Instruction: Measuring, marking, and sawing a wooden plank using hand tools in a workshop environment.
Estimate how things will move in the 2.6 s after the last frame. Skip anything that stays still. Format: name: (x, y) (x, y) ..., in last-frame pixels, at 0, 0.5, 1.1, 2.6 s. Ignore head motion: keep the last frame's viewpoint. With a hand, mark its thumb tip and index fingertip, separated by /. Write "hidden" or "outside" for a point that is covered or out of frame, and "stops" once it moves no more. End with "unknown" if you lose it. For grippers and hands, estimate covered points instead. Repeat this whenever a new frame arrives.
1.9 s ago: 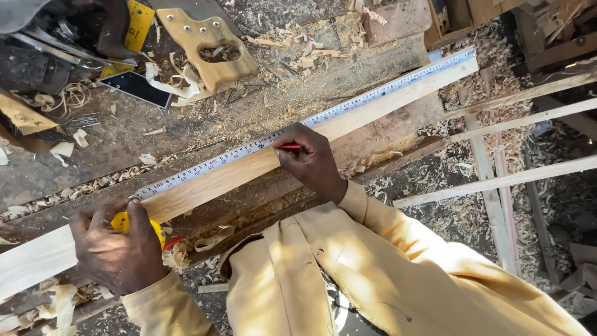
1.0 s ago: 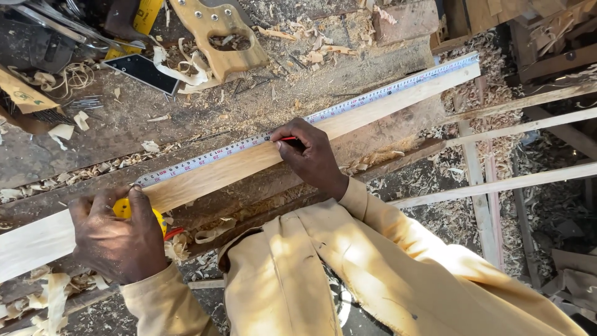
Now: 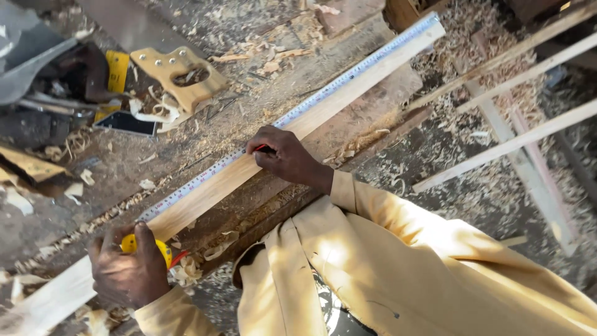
yellow tape measure: (149, 249) (242, 273) (394, 260) (366, 262)
left hand: (137, 227)/(139, 232) (252, 229)/(245, 238) (389, 244)/(395, 240) (360, 248)/(361, 252)
right hand: (253, 154)/(247, 154) (401, 195)/(389, 199) (437, 260)/(427, 261) (350, 240)/(351, 243)

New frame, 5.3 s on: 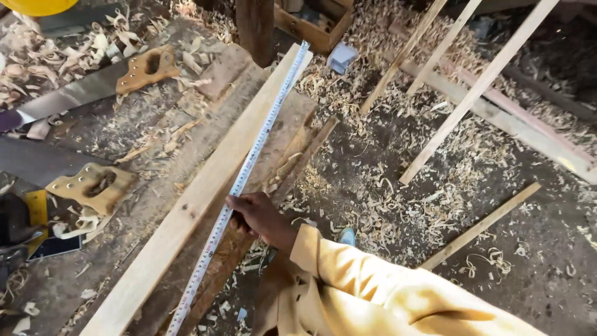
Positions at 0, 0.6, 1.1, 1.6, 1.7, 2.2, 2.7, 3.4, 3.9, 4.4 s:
yellow tape measure: (198, 278) outside outside outside outside outside outside outside stops
red pencil: hidden hidden (232, 120) (228, 133) (233, 129) (235, 114) (269, 73) (187, 183) (120, 262) (155, 211)
right hand: (230, 196)/(230, 215) (206, 191)/(209, 208) (224, 141)/(228, 126) (220, 138)/(228, 120) (218, 136)/(229, 115) (216, 122)/(238, 94) (246, 82)/(273, 54) (185, 178)/(184, 176) (114, 271)/(114, 268) (151, 218)/(148, 218)

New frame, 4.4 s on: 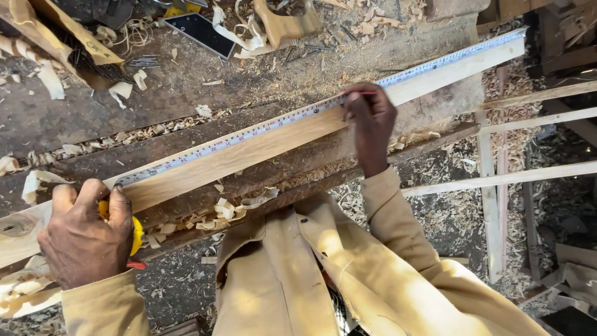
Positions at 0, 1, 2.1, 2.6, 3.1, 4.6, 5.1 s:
red pencil: (364, 93) (317, 117) (320, 121) (320, 122) (324, 122) hidden hidden
right hand: (351, 96)/(348, 94) (307, 121)/(302, 120) (313, 126)/(304, 123) (314, 125)/(305, 123) (320, 126)/(307, 124) (421, 203)/(410, 200) (416, 233)/(408, 230)

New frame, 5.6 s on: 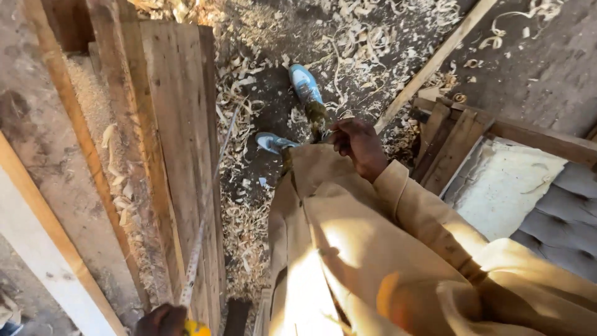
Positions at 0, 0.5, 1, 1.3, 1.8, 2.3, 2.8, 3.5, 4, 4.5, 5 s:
yellow tape measure: (196, 329) (219, 321) (235, 293) (240, 289) (244, 285) (247, 285) (246, 284) stops
left hand: (181, 309)/(186, 323) (205, 290)/(207, 309) (220, 269)/(217, 287) (226, 263)/(223, 283) (231, 262)/(225, 279) (232, 261)/(228, 278) (231, 261)/(227, 279) (230, 258)/(229, 278) (232, 258)/(233, 277) (231, 258)/(229, 276) (229, 255)/(230, 273)
right hand: (340, 122)/(331, 130) (266, 160)/(260, 164) (239, 215)/(237, 221) (239, 216)/(239, 222) (237, 214)/(239, 218) (239, 213)/(240, 217) (240, 212)/(241, 217) (239, 238)/(239, 240) stops

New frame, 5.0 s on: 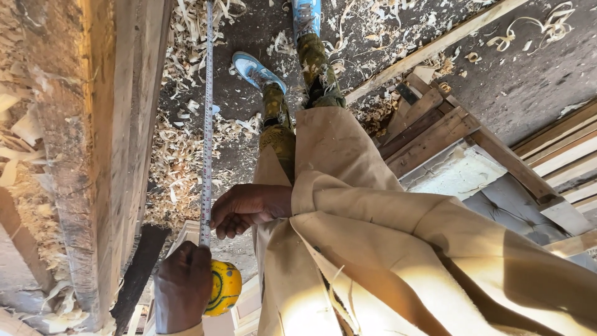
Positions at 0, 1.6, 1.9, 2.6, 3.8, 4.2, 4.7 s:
yellow tape measure: (223, 287) outside outside outside outside outside outside

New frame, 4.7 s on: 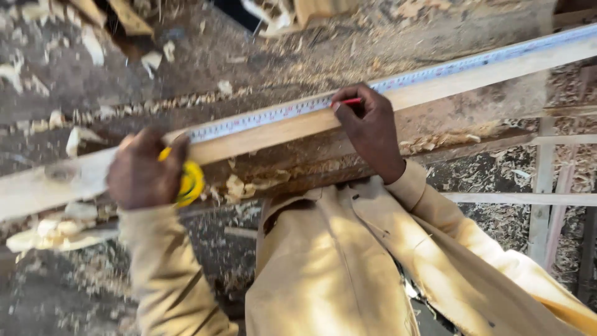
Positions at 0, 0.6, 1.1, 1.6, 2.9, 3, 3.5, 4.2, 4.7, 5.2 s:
yellow tape measure: (185, 180) (145, 191) (149, 193) (148, 195) (149, 200) stops
red pencil: (347, 102) (353, 102) (326, 120) (331, 117) (359, 113) (360, 113) (358, 122) stops
left hand: (185, 139)/(167, 152) (143, 141)/(125, 164) (150, 140)/(130, 164) (142, 152)/(131, 163) (145, 151)/(130, 172) (145, 151)/(130, 176) (142, 151)/(135, 166) (146, 154)/(135, 173) (146, 154)/(135, 176) (143, 153)/(132, 171)
right hand: (335, 104)/(332, 101) (339, 104)/(337, 104) (314, 121)/(310, 116) (319, 120)/(316, 117) (346, 116)/(343, 112) (346, 117)/(343, 113) (347, 124)/(340, 120) (346, 124)/(339, 120) (346, 125)/(340, 121) (350, 127)/(341, 121)

